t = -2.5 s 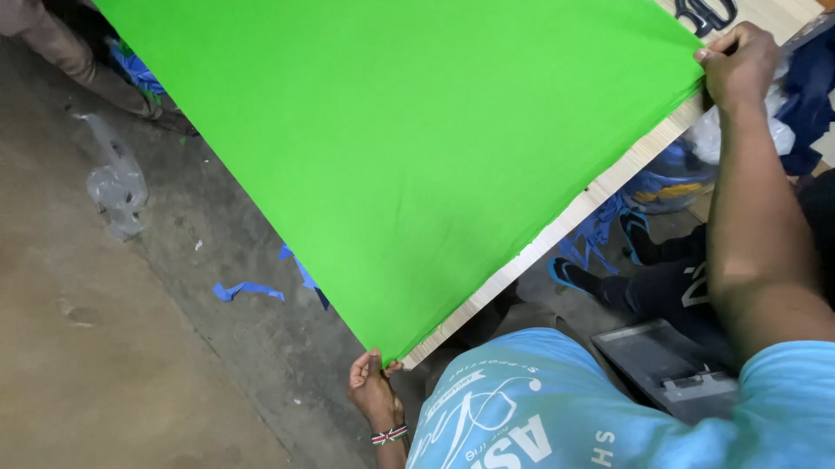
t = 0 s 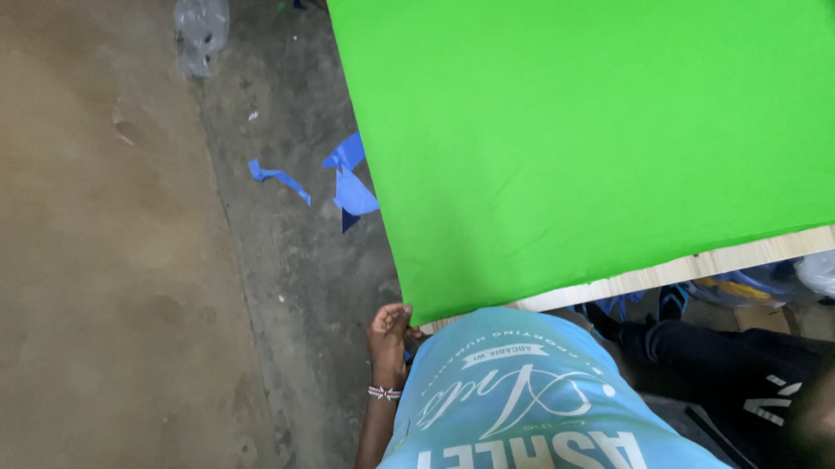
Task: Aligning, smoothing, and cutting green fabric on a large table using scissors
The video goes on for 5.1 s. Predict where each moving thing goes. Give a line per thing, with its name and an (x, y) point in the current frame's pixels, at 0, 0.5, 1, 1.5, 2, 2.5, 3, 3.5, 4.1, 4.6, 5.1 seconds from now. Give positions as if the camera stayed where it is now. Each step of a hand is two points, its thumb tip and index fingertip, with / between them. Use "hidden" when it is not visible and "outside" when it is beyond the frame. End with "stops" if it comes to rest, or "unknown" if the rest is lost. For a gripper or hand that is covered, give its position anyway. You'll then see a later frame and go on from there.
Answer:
flat folded green fabric sheet: (587, 124) (592, 115) (597, 107) (648, 64) stops
left hand: (407, 308)/(405, 307) (432, 236)/(414, 220) (555, 263)/(548, 213) (549, 263)/(542, 214) (480, 221)/(454, 183) (521, 247)/(499, 199) (571, 255)/(563, 206) (572, 255)/(563, 207) (569, 255)/(559, 206) (479, 226)/(453, 191) (479, 234)/(452, 195)

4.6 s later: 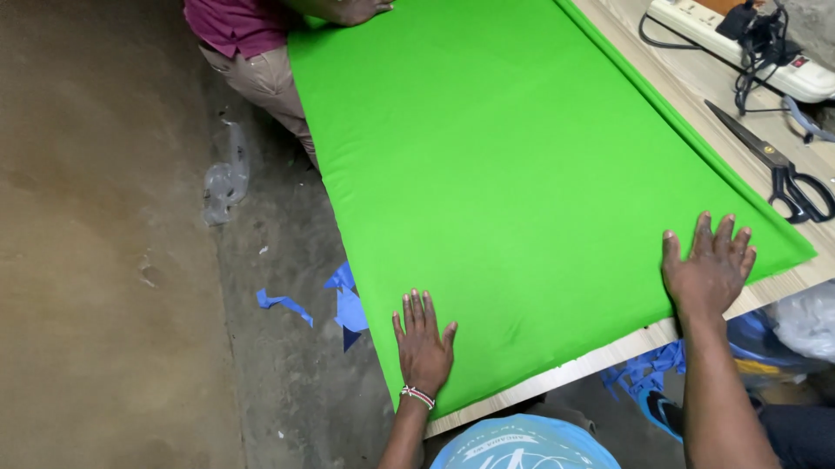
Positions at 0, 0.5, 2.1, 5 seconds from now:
left hand: (454, 322)/(425, 294) (456, 330)/(427, 297) (410, 365)/(370, 358) (413, 350)/(408, 355)
right hand: (671, 235)/(709, 216) (618, 170)/(636, 144) unknown

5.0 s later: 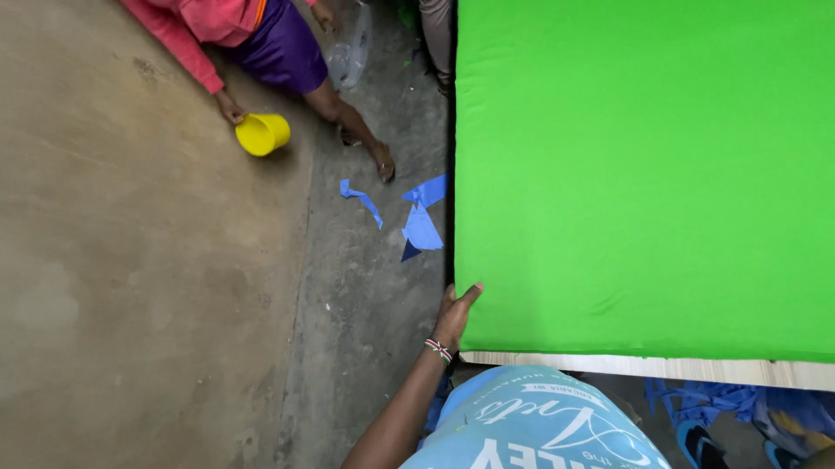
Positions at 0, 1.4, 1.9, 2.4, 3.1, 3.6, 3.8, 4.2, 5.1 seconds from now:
left hand: (489, 281)/(480, 283) (492, 277)/(479, 274) (491, 277)/(482, 275) (479, 284)/(478, 273) (483, 278)/(478, 273) (493, 277)/(479, 275) (494, 275)/(475, 271) (482, 273)/(477, 271) (480, 258)/(478, 260)

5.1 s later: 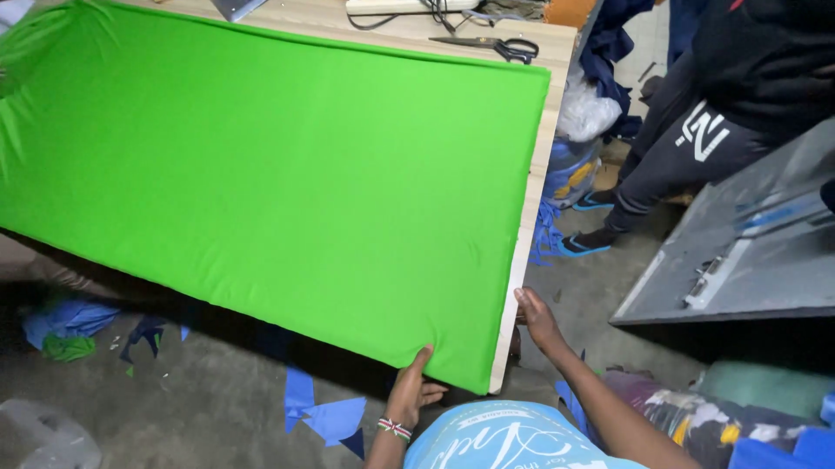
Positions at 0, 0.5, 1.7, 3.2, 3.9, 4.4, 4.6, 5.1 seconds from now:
left hand: (429, 347)/(424, 354) (436, 337)/(439, 349) (434, 333)/(437, 342) (439, 332)/(441, 344) (437, 331)/(436, 336) stops
right hand: (518, 292)/(510, 299) (517, 324)/(536, 317) outside outside (447, 347)/(451, 316) (446, 346)/(448, 319) stops

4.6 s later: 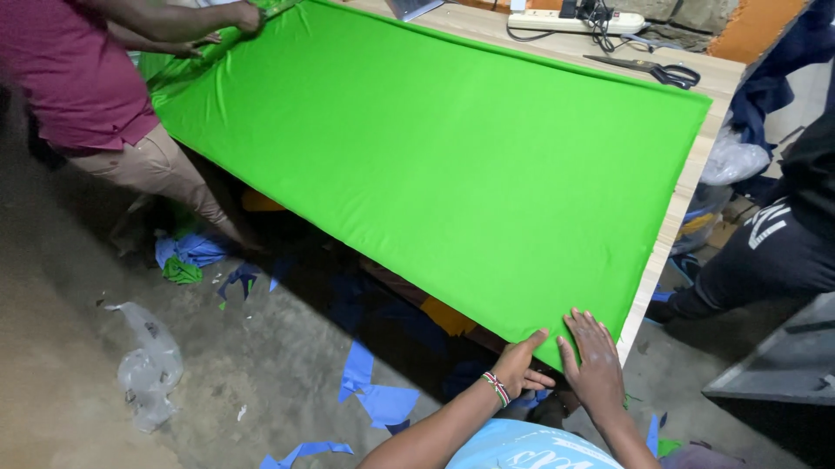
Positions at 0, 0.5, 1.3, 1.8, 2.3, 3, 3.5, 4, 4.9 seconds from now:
long loose green fabric: (170, 68) (170, 68) (170, 68) (170, 68) (170, 68) (170, 68) (170, 68) (170, 68) (388, 374)
left hand: (548, 329)/(536, 337) (548, 329)/(535, 340) (487, 303)/(479, 321) (487, 302)/(482, 318) (487, 303)/(483, 319) (481, 397)/(480, 397) unknown
right hand: (559, 342)/(566, 317) (561, 342)/(565, 318) (564, 345)/(568, 321) (564, 344)/(567, 321) (563, 344)/(565, 322) (573, 336)/(560, 310) (563, 388)/(540, 369) (527, 310)/(496, 310) outside

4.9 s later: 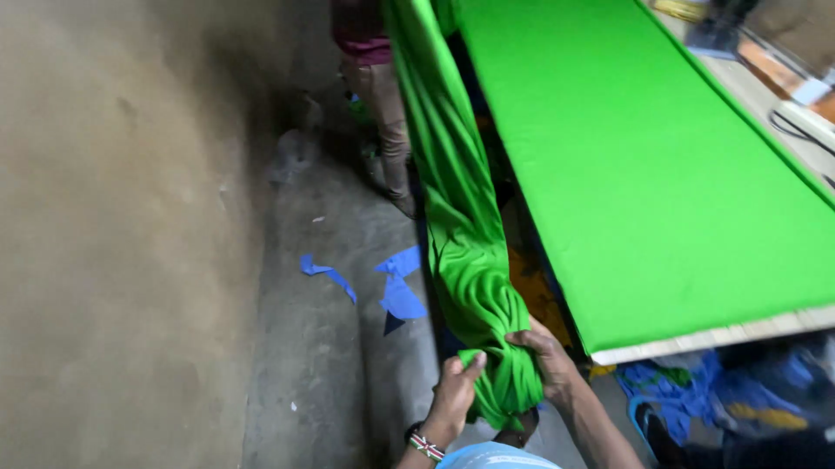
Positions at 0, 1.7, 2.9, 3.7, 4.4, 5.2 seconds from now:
long loose green fabric: (463, 215) (394, 287) (474, 237) (475, 266) (468, 274) (471, 254)
left hand: (482, 354)/(480, 369) (102, 438)/(146, 379) (480, 345)/(440, 322) (439, 355)/(436, 348) (480, 351)/(469, 339) (471, 396)/(458, 421)
right hand: (510, 340)/(500, 313) (529, 446)/(532, 451) outside (526, 379)/(516, 383) (503, 395)/(515, 419) (491, 423)/(501, 426)

